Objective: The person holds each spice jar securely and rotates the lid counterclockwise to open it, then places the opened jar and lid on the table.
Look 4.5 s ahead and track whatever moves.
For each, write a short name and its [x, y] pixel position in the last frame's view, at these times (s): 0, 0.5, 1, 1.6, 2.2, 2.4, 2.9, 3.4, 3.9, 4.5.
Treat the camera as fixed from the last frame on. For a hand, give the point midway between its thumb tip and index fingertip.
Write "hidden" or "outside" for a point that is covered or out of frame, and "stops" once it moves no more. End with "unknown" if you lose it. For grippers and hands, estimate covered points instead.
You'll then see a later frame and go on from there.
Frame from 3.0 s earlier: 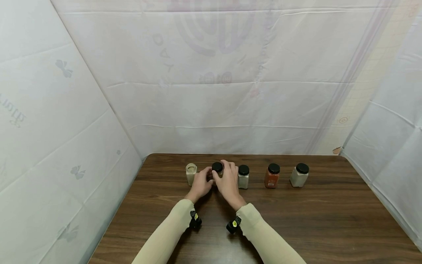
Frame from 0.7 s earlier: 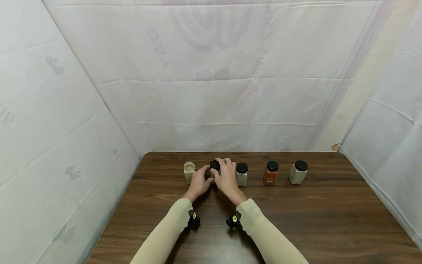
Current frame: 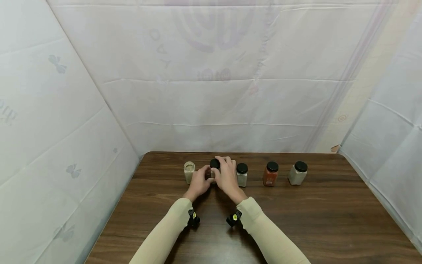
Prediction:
black screw-on jar lid: [215, 164] [215, 163] [217, 164] [220, 166] [222, 170] [222, 171] [222, 178] [221, 183] [219, 188] [216, 197]
right hand: [208, 162] [208, 161] [209, 163] [212, 165] [214, 169] [214, 171] [215, 178] [215, 184] [213, 190] [210, 198]

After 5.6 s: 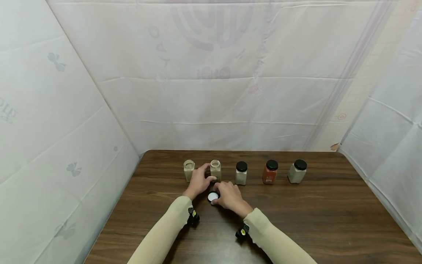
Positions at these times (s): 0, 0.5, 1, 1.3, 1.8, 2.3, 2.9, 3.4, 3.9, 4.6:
right hand: [207, 199] [206, 198] [209, 193] [211, 190] [215, 188] [220, 185] [228, 181] [237, 177] [247, 171] [252, 169]

